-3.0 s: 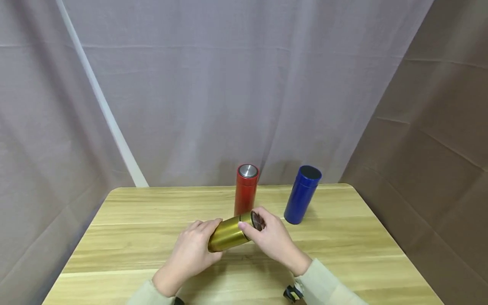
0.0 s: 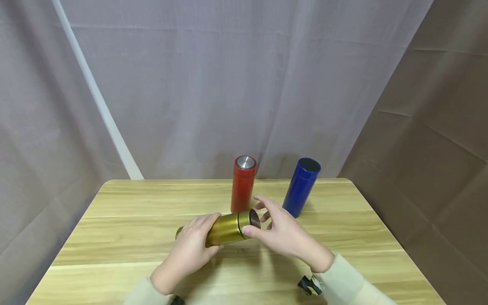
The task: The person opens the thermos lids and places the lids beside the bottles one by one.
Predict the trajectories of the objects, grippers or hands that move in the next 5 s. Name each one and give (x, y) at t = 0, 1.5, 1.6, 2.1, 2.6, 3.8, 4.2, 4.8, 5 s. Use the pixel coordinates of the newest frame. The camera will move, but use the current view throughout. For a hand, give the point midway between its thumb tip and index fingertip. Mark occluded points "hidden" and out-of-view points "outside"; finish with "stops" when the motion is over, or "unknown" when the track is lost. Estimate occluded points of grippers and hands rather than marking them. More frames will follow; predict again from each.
gold thermos bottle: (209, 231) (202, 228) (202, 228) (200, 226) stops
left hand: (231, 229) (222, 225) (222, 225) (220, 224) stops
right hand: (255, 212) (253, 221) (251, 222) (250, 218) (252, 220) (250, 222) stops

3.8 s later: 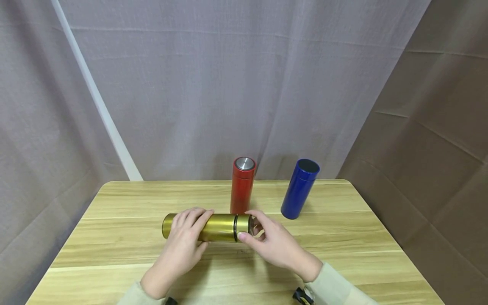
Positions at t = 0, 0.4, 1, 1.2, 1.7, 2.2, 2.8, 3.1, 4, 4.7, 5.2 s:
gold thermos bottle: (199, 227) (198, 227) (198, 227) (196, 227) (197, 228) (197, 227) (192, 212) (187, 194) (188, 190) stops
gold thermos lid: (245, 227) (244, 227) (244, 230) (243, 229) (245, 234) (247, 235) (245, 231) (231, 234) (207, 239) stops
left hand: (218, 226) (218, 226) (217, 226) (217, 226) (218, 227) (215, 227) (203, 212) (198, 198) (200, 189) stops
right hand: (250, 223) (249, 223) (251, 223) (249, 224) (247, 229) (247, 231) (248, 229) (234, 232) (214, 235) (214, 240) (214, 242)

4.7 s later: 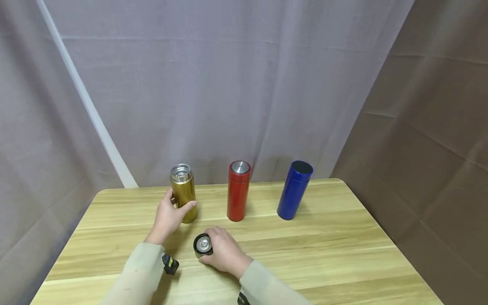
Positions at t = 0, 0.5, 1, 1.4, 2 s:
left hand: (197, 194) (197, 195) (192, 198) (208, 216) (234, 204)
right hand: (211, 244) (212, 246) (212, 241) (246, 212) (255, 181)

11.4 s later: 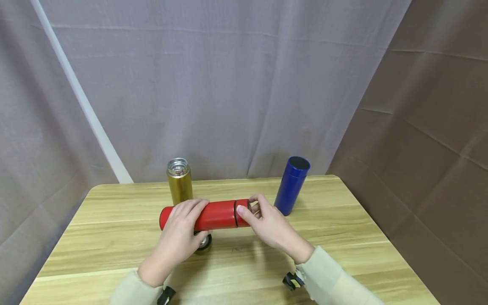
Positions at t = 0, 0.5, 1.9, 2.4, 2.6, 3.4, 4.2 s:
right hand: (251, 204) (248, 208) (248, 208) (251, 207) (250, 208) (249, 217) (255, 213)

